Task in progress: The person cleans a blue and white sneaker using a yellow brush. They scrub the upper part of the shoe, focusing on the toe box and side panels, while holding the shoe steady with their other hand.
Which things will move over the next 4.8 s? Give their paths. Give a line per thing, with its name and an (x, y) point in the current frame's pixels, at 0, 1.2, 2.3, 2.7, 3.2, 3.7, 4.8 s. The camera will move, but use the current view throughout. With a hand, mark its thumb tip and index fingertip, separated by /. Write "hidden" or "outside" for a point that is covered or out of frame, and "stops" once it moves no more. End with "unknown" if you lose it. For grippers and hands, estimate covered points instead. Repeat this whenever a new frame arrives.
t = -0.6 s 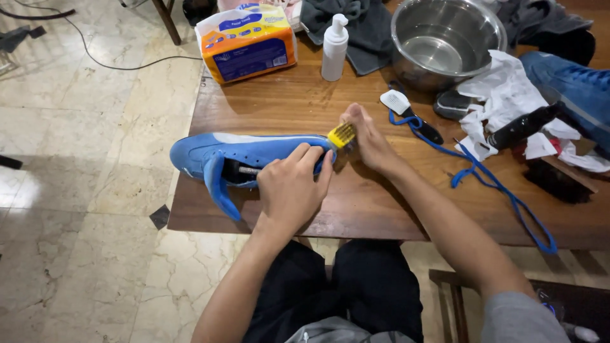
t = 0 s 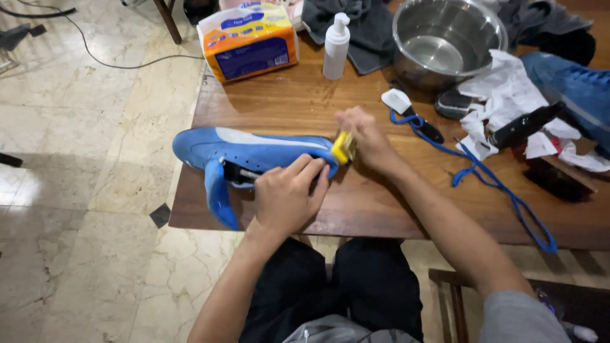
blue sneaker with white stripe, unlaced: (248, 158) (251, 147) (257, 172) (258, 171) (255, 166) stops
yellow scrub brush: (343, 148) (348, 153) (340, 160) (344, 151) (340, 172) (341, 154) (342, 164)
left hand: (326, 171)/(324, 165) (325, 157)/(322, 155) (320, 197)/(319, 191) (321, 194)/(320, 190) (320, 191)/(318, 187) (320, 189)/(318, 185) (322, 184)/(319, 179)
right hand: (343, 121)/(342, 139) (341, 119)/(347, 144) (338, 127)/(347, 146) (346, 118)/(361, 140) (330, 135)/(339, 160) (341, 124)/(356, 146) (336, 127)/(342, 154)

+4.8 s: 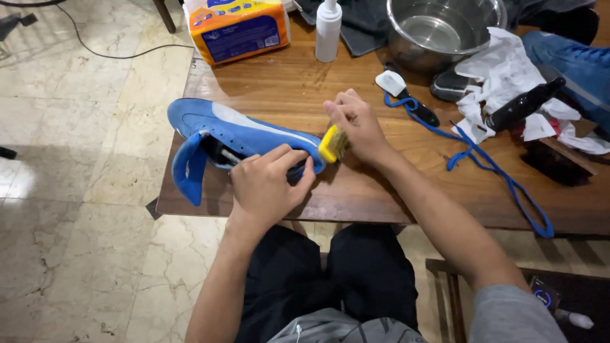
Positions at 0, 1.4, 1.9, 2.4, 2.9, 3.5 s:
right hand: (326, 104)/(332, 134) (331, 108)/(334, 133) (332, 102)/(350, 127) (334, 96)/(341, 127) (331, 103)/(338, 130) (321, 111)/(329, 139)

